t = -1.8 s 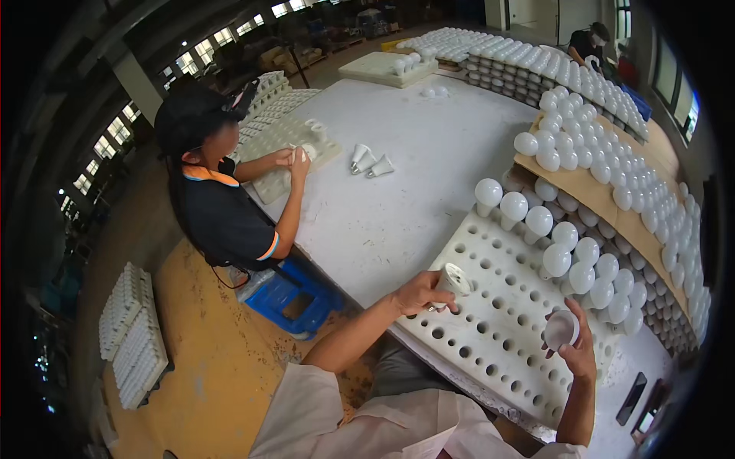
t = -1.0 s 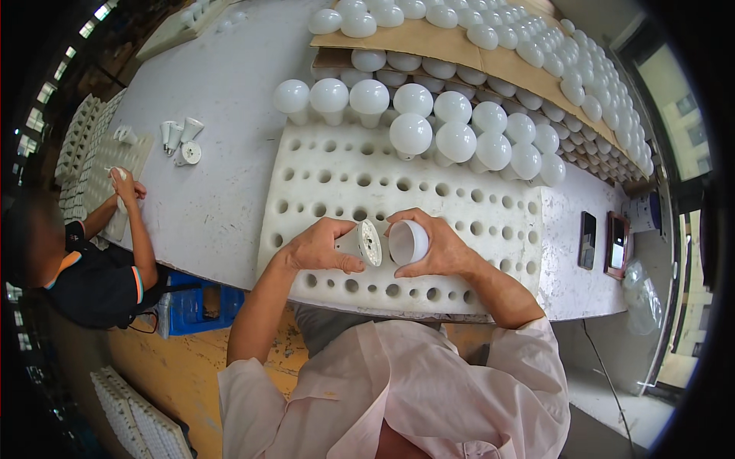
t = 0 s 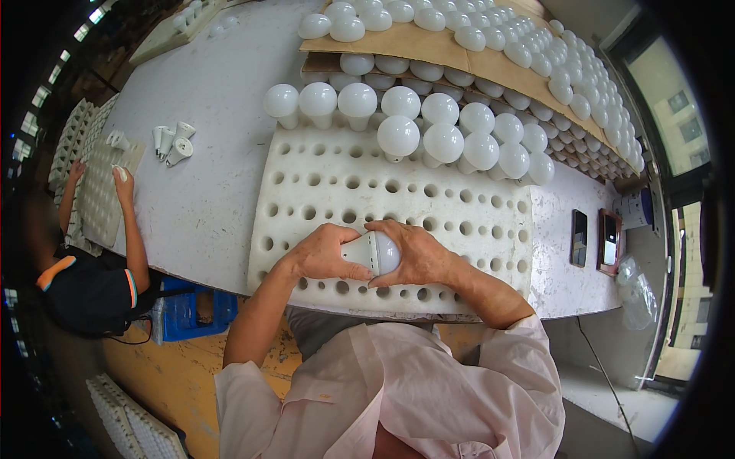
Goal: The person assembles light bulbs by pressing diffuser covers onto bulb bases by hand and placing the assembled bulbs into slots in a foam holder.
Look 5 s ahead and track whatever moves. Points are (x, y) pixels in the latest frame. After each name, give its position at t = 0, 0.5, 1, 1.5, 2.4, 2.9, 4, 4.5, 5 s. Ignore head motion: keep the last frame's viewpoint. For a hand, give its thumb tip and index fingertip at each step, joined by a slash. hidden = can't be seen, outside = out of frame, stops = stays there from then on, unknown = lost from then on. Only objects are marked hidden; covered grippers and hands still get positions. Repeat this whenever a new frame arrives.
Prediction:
white bulb base: (361, 251) (366, 263) (368, 271) (364, 254) (353, 148) stops
white dome diffuser cover: (386, 252) (392, 270) (396, 275) (390, 231) (361, 128) (351, 132) stops
white dome diffuser cover: hidden hidden hidden hidden hidden hidden (465, 87) (374, 211) (366, 214)
left hand: (366, 281)/(362, 258) (376, 288)/(374, 261) (387, 287)/(371, 276) (357, 219)/(387, 240) (347, 249)/(354, 238) (336, 249)/(344, 239) (352, 245)/(362, 235) (347, 248)/(357, 238) (218, 187)/(206, 173)
right hand: (377, 287)/(370, 227) (373, 279)/(365, 250) (380, 282)/(375, 266) (382, 268)/(382, 208) (368, 154)/(363, 104) (421, 79)/(427, 48) (482, 85)/(468, 65) (378, 231)/(365, 185) (369, 247)/(356, 192)

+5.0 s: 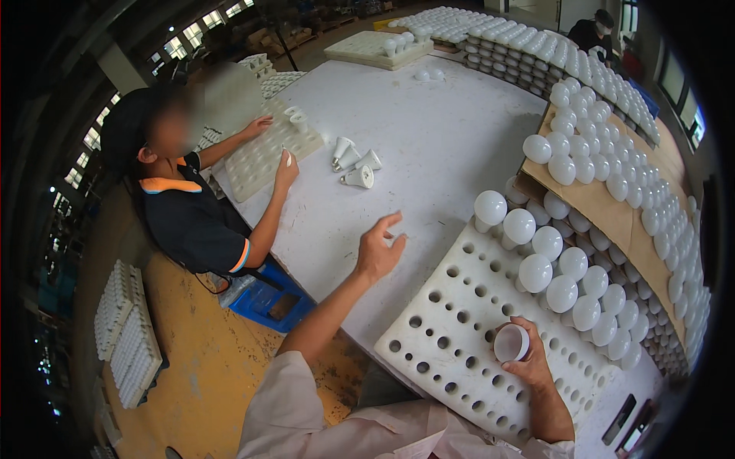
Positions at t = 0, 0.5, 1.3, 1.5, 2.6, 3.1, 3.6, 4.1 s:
white bulb base: (359, 177) (377, 179) (420, 276) (444, 318) (474, 350) (470, 354) (473, 359) (473, 366)
white dome diffuser cover: (511, 343) (520, 350) (520, 350) (514, 346) (495, 357) (485, 364) (487, 373) (486, 383)
left hand: (402, 238)/(398, 217) (367, 189)/(366, 168) (424, 296)/(428, 268) (441, 339)/(453, 308) (469, 373)/(471, 354) (467, 375)/(473, 354) (476, 384)/(480, 352) (479, 390)/(481, 366)
right hand: (499, 370)/(512, 319) (511, 372)/(519, 327) (503, 376)/(522, 327) (495, 371)/(515, 324) (475, 380)/(494, 334) (470, 378)/(487, 337) (476, 381)/(487, 349) (473, 385)/(479, 370)

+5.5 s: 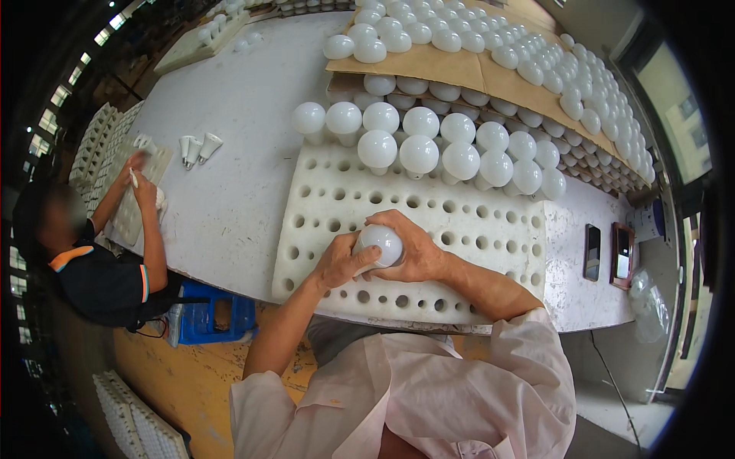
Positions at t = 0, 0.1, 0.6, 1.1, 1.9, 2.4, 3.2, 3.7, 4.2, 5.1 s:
white bulb base: (363, 259) (363, 260) (367, 200) (355, 185) (340, 165) stops
white dome diffuser cover: (380, 244) (380, 238) (381, 181) (337, 146) stops
white bulb base: hidden hidden (119, 189) (119, 189) (119, 189) (119, 189) (119, 189) (119, 189) (119, 189) (233, 182)
white dome diffuser cover: hidden hidden hidden hidden (575, 99) (575, 99) (531, 76) (477, 153) (379, 212) (379, 204)
left hand: (378, 251)/(379, 253) (370, 238)/(379, 247) (350, 226)/(361, 222) (360, 238)/(364, 231) (351, 238)/(356, 233) (357, 233)/(361, 227) (364, 224)/(368, 219) (373, 228)/(376, 224) (330, 229)/(330, 218) (241, 198)/(236, 182)
right hand: (376, 274)/(369, 221) (375, 271)/(372, 214) (378, 211)/(380, 153) (342, 168)/(340, 131) (562, 112)/(582, 104) (558, 104)/(572, 100) (525, 80)/(541, 68) (503, 145)/(481, 124) (406, 234)/(400, 189) (408, 231)/(402, 187)

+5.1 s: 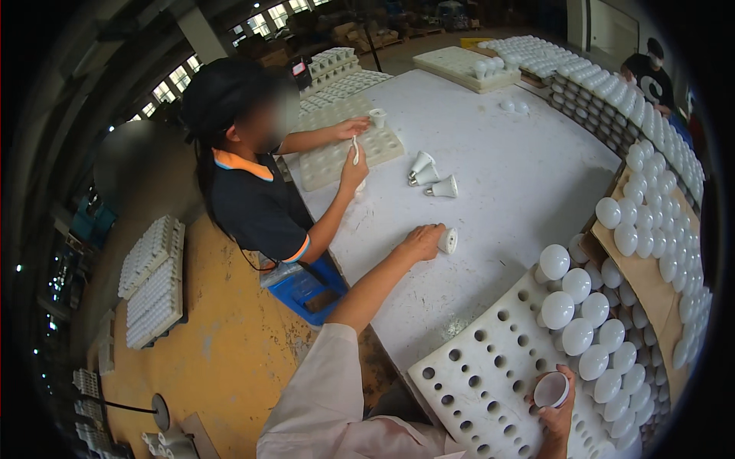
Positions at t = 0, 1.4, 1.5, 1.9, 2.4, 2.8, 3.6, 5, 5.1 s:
white bulb base: (447, 241) (502, 404) (501, 403) (498, 402) (493, 404) (494, 403) (485, 419) (535, 374) (541, 347)
white dome diffuser cover: (551, 390) (523, 405) (523, 405) (512, 405) (502, 408) (499, 412) (494, 430) (558, 370) (562, 334)
left hand: (433, 250)/(439, 232) (481, 412)/(488, 394) (479, 412)/(488, 395) (480, 414)/(487, 396) (481, 416)/(485, 397) (490, 421)/(487, 394) (486, 437)/(484, 415) (443, 349)/(442, 328) (436, 352)/(434, 333)
right hand: (538, 409)/(559, 367) (494, 422)/(523, 379) (493, 422)/(521, 380) (485, 424)/(515, 379) (480, 422)/(508, 380) (481, 420)/(503, 388) (482, 428)/(489, 416) (532, 386)/(574, 355) (538, 354)/(577, 319)

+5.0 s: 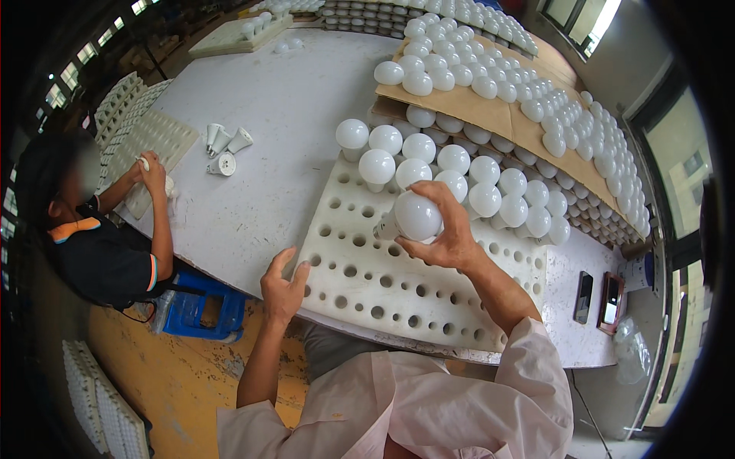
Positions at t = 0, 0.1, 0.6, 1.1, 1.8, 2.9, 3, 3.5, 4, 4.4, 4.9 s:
white bulb base: (389, 226) (372, 198) (397, 196) stops
white dome diffuser cover: (417, 215) (394, 183) (402, 177) stops
white bulb base: (223, 165) (223, 165) (223, 165) (223, 165) (223, 165) (223, 165) (223, 165) (228, 162) (240, 175) (259, 198) (358, 265)
white dome diffuser cover: hidden hidden hidden hidden hidden hidden hidden (555, 147) (562, 175) (487, 242) (461, 268)
white foam holder with holes: (419, 252) (419, 252) (413, 255) (427, 263) (424, 263) (461, 274) stops
left hand: (306, 266)/(294, 251) (304, 274)/(294, 261) (311, 287)/(303, 273) (302, 283)/(297, 270) (299, 282)/(299, 271) (344, 299)/(338, 281) (314, 273)/(305, 254) (223, 182)/(218, 160) (245, 190)/(232, 170) (268, 215)/(250, 201) (361, 288)/(363, 264)
right hand: (400, 241)/(412, 187) (380, 210)/(388, 156) (366, 184)/(360, 144) (518, 354)/(545, 315) (504, 352)/(528, 325) (583, 274)/(590, 251) (577, 226)/(584, 202) (552, 152)/(563, 137) (564, 178)/(566, 165) (483, 265)/(488, 218) (448, 296)/(454, 241)

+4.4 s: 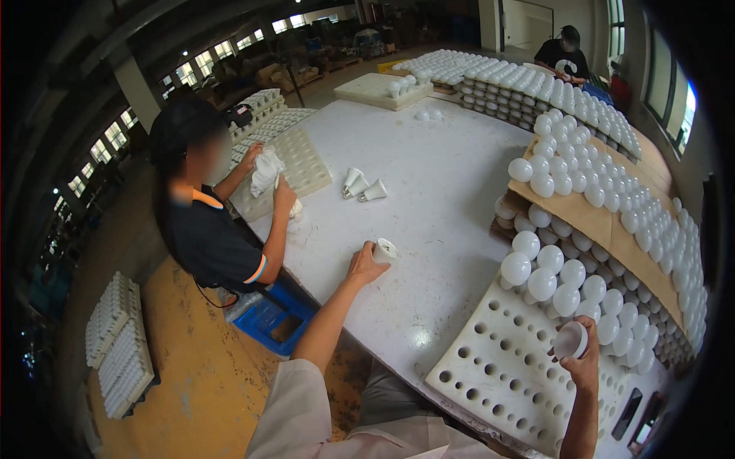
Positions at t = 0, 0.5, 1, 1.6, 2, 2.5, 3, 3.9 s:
white bulb base: (384, 250) (458, 335) (490, 360) (489, 363) (489, 366) (492, 388) (498, 371) (620, 389)
white dome diffuser cover: (570, 341) (539, 360) (514, 367) (506, 372) (496, 379) (499, 404) (495, 380) (636, 386)
left hand: (386, 267)/(372, 250) (453, 356)/(460, 336) (478, 381)/(486, 362) (481, 385)/(484, 368) (483, 388)/(485, 371) (492, 406)/(492, 388) (502, 387)/(497, 380) (435, 375)/(434, 350)
right hand: (561, 359)/(575, 320) (522, 382)/(542, 335) (501, 389)/(520, 345) (494, 393)/(510, 349) (488, 393)/(504, 350) (492, 401)/(504, 384) (495, 388)/(515, 359) (626, 388)/(652, 376)

